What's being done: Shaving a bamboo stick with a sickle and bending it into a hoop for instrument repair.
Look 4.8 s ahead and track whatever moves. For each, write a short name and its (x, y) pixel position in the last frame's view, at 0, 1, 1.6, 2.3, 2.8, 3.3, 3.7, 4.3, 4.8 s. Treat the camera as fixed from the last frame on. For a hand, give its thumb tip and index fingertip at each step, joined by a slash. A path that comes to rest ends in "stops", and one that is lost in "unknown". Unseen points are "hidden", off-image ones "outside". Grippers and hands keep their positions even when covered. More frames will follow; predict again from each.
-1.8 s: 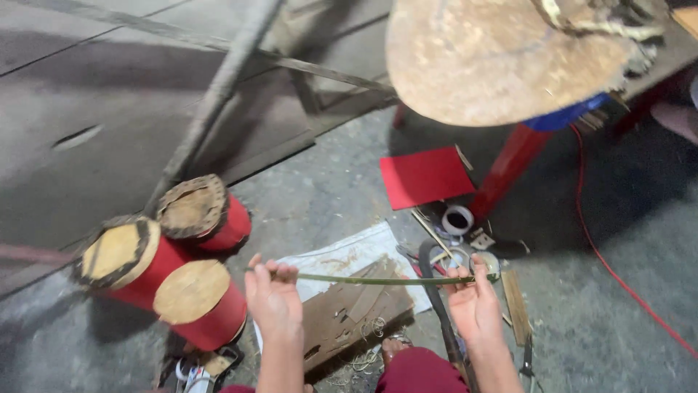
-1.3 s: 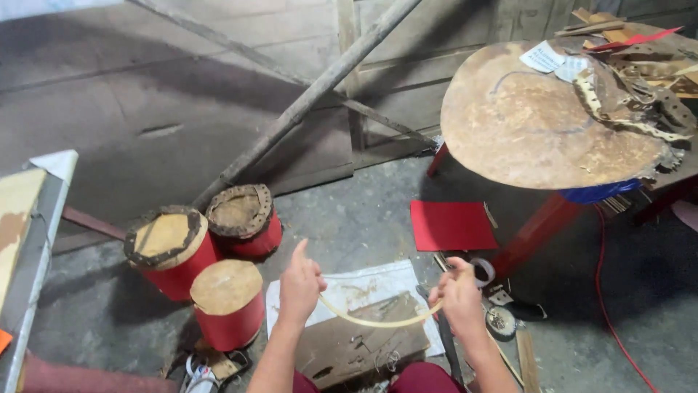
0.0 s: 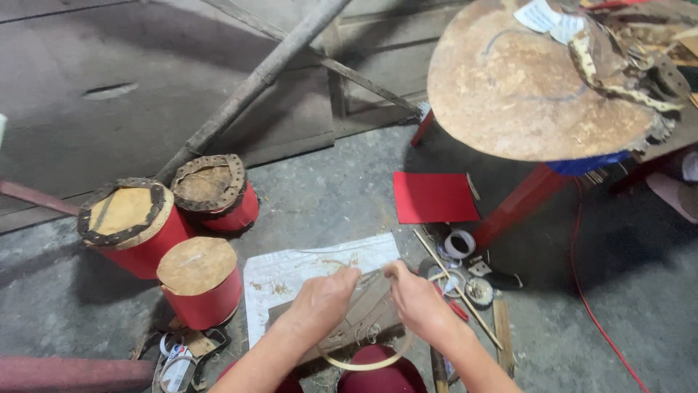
flexible bamboo strip: (365, 367) (395, 309) (381, 371) (384, 377) (384, 380) (386, 385) (380, 381) (381, 385) (408, 356)
left hand: (337, 288)/(348, 283) (304, 290)/(275, 279) (343, 292)/(357, 269) (348, 303)/(364, 301) (363, 299)/(364, 310) (362, 306)/(365, 318) (382, 309)/(363, 311) (355, 311)/(356, 328) (364, 330)/(351, 341)
right hand: (401, 287)/(386, 278) (485, 314)/(501, 301) (420, 315)/(396, 294) (400, 309)/(394, 311) (405, 303)/(408, 296) (417, 301)/(409, 314) (403, 302)/(400, 305) (401, 304)/(400, 316) (433, 345)/(404, 327)

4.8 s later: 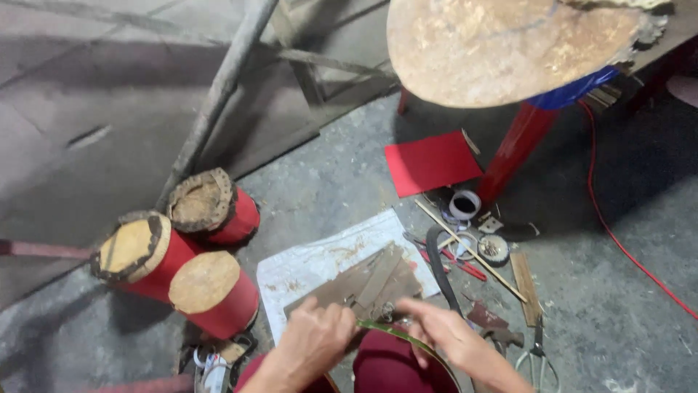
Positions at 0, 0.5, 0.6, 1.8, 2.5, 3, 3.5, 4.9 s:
flexible bamboo strip: (398, 334) (540, 314) (524, 313) (335, 242) (350, 247) (353, 248) (376, 245) (391, 238)
curved sickle: (449, 295) (449, 295) (449, 295) (449, 295) (443, 293) (441, 301) (401, 302) (357, 294)
left hand: (352, 315)/(341, 328) (307, 336)/(311, 320) (323, 337)/(329, 321) (358, 265)/(367, 258) (332, 269)/(343, 269) (329, 273)/(338, 271) (345, 280)/(355, 282) (344, 290)/(338, 304)
right hand: (419, 320)/(393, 305) (602, 288)/(607, 284) (597, 295)/(603, 296) (396, 285)/(387, 283) (444, 320)/(451, 295) (444, 323)/(445, 313) (411, 324)/(408, 334) (362, 330)/(358, 287)

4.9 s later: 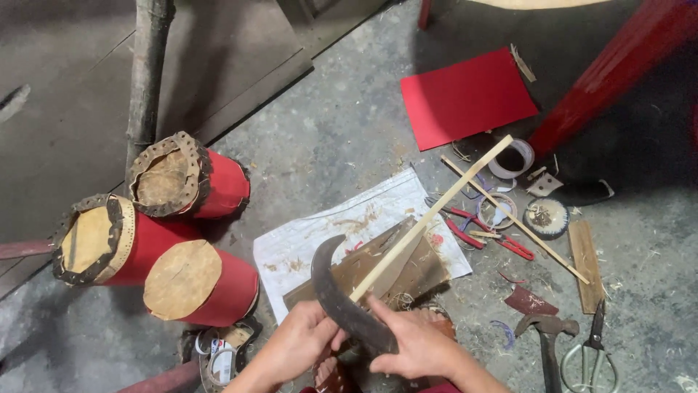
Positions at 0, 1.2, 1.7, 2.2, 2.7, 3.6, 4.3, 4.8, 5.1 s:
flexible bamboo strip: (406, 240) (390, 235) (390, 242) (404, 239) (417, 244) (425, 252) (405, 258) (433, 261) (410, 261)
curved sickle: (360, 322) (370, 292) (390, 261) (357, 297) (377, 291) (355, 310) (422, 272) (352, 329) (351, 330)
left hand: (342, 319)/(333, 346) (343, 296)/(352, 304) (345, 304)/(362, 306) (341, 305)/(358, 307) (346, 313)/(369, 308) (361, 306)/(378, 306) (340, 315)/(351, 321) (354, 335)/(361, 349) (329, 349)/(343, 356)
right hand: (371, 365)/(365, 295) (399, 312)/(383, 295) (403, 291)/(387, 271) (399, 314)/(376, 288) (396, 318)/(375, 298) (371, 320)/(358, 280) (428, 301)/(422, 245) (374, 341)/(363, 292) (376, 341)/(368, 290)

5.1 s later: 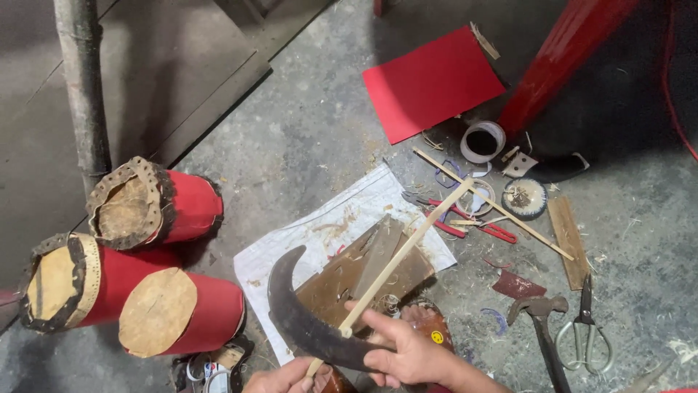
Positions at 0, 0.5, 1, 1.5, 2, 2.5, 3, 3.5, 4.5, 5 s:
flexible bamboo strip: (390, 267) (379, 262) (384, 260) (374, 267) (385, 268) (381, 272) (385, 273) (383, 292) hidden hidden
curved sickle: (336, 347) (332, 328) (335, 331) (404, 289) (333, 328) (363, 324) (341, 345) (349, 345) (408, 322) (461, 250)
left hand: (313, 372)/(331, 376) (324, 356)/(335, 353) (327, 341)/(351, 333) (319, 347)/(336, 345) (340, 328)/(362, 315) (319, 358)/(337, 354) (326, 359)/(341, 356) (321, 376)/(339, 365) unknown
right hand: (363, 355)/(351, 302) (360, 339)/(342, 300) (359, 350)/(346, 289) (402, 311)/(392, 256) (357, 347)/(335, 304) (375, 351)/(345, 308) (366, 357)/(343, 309) (381, 358)/(356, 312) (423, 343)/(402, 314) (453, 245)/(469, 203)

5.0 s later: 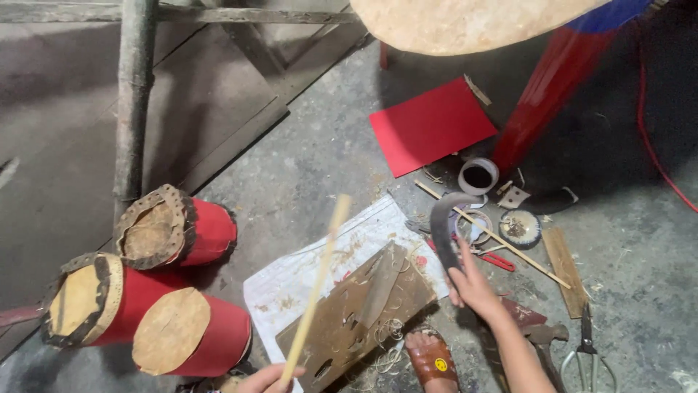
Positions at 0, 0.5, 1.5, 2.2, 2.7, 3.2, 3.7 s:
flexible bamboo strip: hidden (369, 294) (479, 290) (398, 359) outside outside outside
right hand: (450, 270)/(463, 231) (452, 274)/(465, 248) (681, 262)/(675, 254) (503, 294)/(506, 264) (411, 313)/(420, 308) (399, 333)/(393, 336) (398, 361)/(374, 339)

